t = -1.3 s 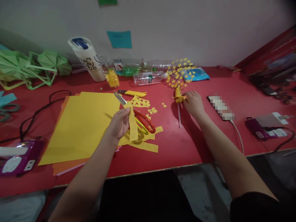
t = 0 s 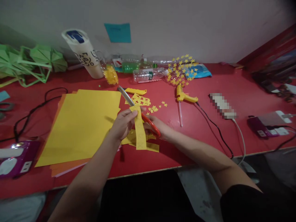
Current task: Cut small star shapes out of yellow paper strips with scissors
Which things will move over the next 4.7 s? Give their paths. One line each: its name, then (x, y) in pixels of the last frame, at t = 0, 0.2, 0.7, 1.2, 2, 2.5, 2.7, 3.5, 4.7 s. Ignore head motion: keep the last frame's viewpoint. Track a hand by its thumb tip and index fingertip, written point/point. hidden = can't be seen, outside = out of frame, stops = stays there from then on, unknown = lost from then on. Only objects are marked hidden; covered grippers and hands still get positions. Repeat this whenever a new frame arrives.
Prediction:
scissors with red and yellow handles: (140, 113) (159, 100) (160, 102) (156, 106) (149, 120) (148, 119) (148, 120) (147, 120) (145, 120)
yellow paper strip with drawn stars: (140, 128) (136, 126) (138, 131) (135, 124) (119, 115) (119, 115) (120, 116) (127, 119) (130, 124)
left hand: (140, 109)/(141, 113) (141, 109)/(140, 113) (148, 118)/(146, 122) (141, 114)/(138, 116) (122, 103)/(119, 110) (123, 105)/(119, 111) (122, 104)/(120, 110) (128, 107)/(125, 113) (132, 108)/(127, 116)
right hand: (135, 126)/(141, 123) (148, 114)/(153, 111) (145, 119)/(154, 114) (148, 116)/(156, 119) (149, 129)/(158, 133) (148, 128)/(159, 134) (147, 129)/(157, 134) (146, 126)/(153, 135) (144, 124)/(151, 135)

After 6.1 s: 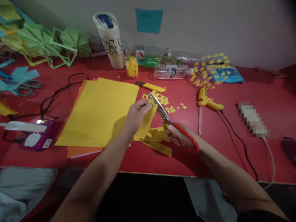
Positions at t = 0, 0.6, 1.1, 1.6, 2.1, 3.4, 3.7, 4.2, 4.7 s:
scissors with red and yellow handles: (167, 121) (169, 120) (176, 114) (171, 117) (167, 120) stops
yellow paper strip with drawn stars: (147, 121) (140, 121) (149, 107) (138, 107) (132, 103) (127, 98) (127, 97) (127, 97) (127, 100)
left hand: (152, 104)/(148, 111) (152, 108)/(146, 112) (154, 108)/(153, 111) (149, 98)/(154, 114) (148, 102)/(147, 112) (148, 104)/(146, 112) stops
right hand: (164, 125)/(169, 136) (167, 127)/(178, 136) (182, 116)/(178, 134) (167, 122)/(171, 133) (162, 126)/(170, 136) (161, 128)/(171, 136) stops

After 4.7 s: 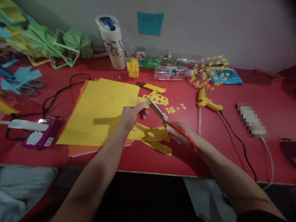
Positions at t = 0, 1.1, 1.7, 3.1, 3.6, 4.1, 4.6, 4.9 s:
yellow paper strip with drawn stars: (128, 100) (133, 114) (133, 114) (136, 77) (135, 78) (137, 79) (140, 80) (141, 81)
left hand: (146, 103)/(145, 112) (150, 101)/(150, 114) (150, 101)/(150, 115) (140, 95)/(137, 102) (141, 98)/(139, 105) (140, 100)/(139, 105) stops

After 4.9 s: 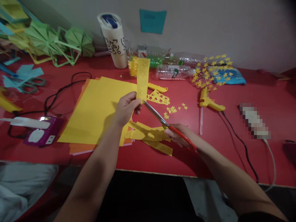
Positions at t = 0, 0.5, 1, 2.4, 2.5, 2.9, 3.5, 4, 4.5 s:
yellow paper strip with drawn stars: (142, 80) (144, 80) (143, 80) (129, 83) (127, 83) (130, 82) (128, 88) (128, 89) (132, 83)
left hand: (140, 101)/(139, 105) (140, 102)/(139, 105) (140, 101)/(139, 105) (147, 102)/(144, 105) (147, 101)/(144, 104) (144, 102)/(143, 105) (149, 102)/(146, 105) stops
right hand: (159, 132)/(172, 136) (158, 133)/(173, 137) (158, 133)/(172, 136) (167, 131)/(171, 137) (167, 131)/(172, 137) (161, 131)/(172, 136) (158, 129)/(169, 135) stops

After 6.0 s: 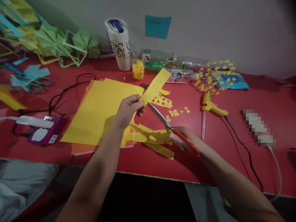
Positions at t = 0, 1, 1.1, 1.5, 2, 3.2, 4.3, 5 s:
yellow paper strip with drawn stars: (155, 87) (156, 95) (156, 95) (154, 93) (155, 96) (162, 92) (163, 97) (160, 98)

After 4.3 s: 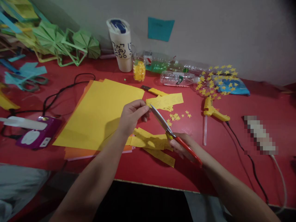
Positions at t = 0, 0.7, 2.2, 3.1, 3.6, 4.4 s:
yellow paper strip with drawn stars: (165, 101) (162, 102) (152, 98) (153, 100) (152, 98) (165, 96)

